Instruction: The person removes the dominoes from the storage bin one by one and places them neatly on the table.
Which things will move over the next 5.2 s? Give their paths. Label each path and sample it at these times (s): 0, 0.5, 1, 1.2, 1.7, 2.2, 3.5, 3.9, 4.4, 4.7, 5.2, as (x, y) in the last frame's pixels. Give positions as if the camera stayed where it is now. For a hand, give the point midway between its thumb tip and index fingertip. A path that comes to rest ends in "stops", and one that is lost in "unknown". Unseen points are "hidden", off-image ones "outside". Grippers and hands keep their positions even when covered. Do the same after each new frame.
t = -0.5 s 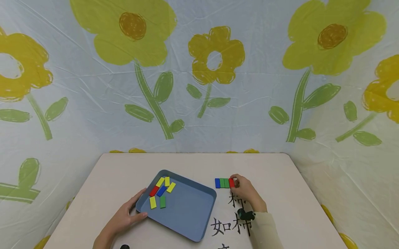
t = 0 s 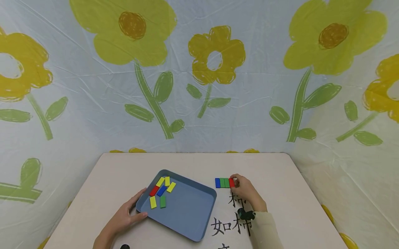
right hand: (232, 185) (232, 185) (232, 185) (232, 185) (232, 185) (232, 184) (179, 185) (171, 189) (169, 191) stops

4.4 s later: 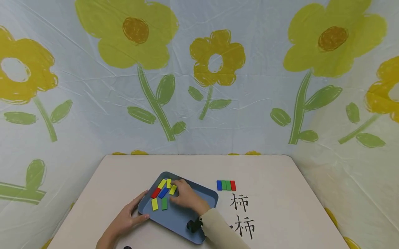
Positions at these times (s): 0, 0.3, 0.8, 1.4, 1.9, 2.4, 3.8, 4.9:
yellow domino: (173, 190) (173, 192) (173, 192) (175, 194) (181, 188) (196, 182) (239, 183) (238, 185)
right hand: (170, 192) (171, 192) (172, 193) (174, 195) (180, 190) (195, 184) (239, 185) (238, 186)

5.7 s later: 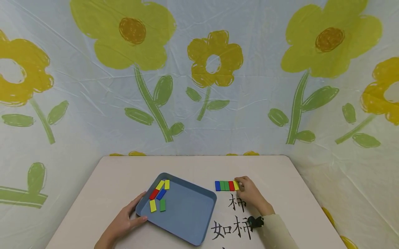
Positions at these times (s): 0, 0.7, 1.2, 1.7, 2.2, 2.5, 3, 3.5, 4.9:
green domino: (163, 205) (163, 205) (163, 205) (163, 205) (163, 205) (163, 205) (163, 205) (163, 204) (178, 196)
right hand: (237, 187) (228, 181) (204, 184) (186, 188) (170, 198) (166, 202) (163, 204) (162, 207) (177, 198)

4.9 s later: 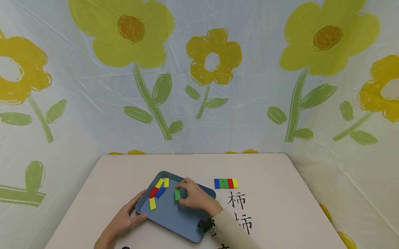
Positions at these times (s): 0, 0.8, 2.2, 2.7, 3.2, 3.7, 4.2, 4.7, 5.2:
green domino: (178, 194) (206, 180) (239, 181) stops
right hand: (177, 196) (206, 181) (240, 182) stops

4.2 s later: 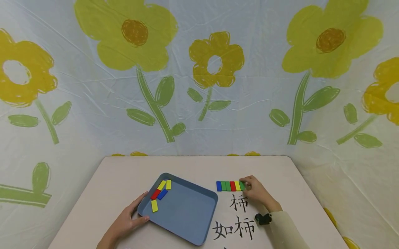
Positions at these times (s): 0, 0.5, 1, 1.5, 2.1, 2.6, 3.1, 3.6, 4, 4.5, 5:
right hand: (243, 188) (243, 187) (243, 187) (233, 180) (198, 180) (178, 186) (163, 197) (157, 205) (160, 204) (159, 205) (163, 205)

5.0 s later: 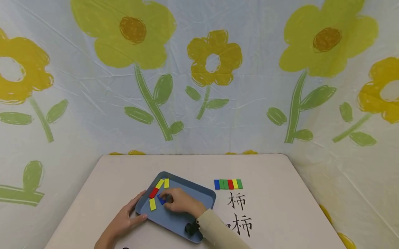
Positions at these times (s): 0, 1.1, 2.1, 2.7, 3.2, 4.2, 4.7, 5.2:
blue domino: (161, 199) (165, 198) (194, 183) (218, 183) (234, 185) (243, 183) stops
right hand: (161, 203) (163, 200) (193, 185) (218, 184) (233, 187) (244, 185) stops

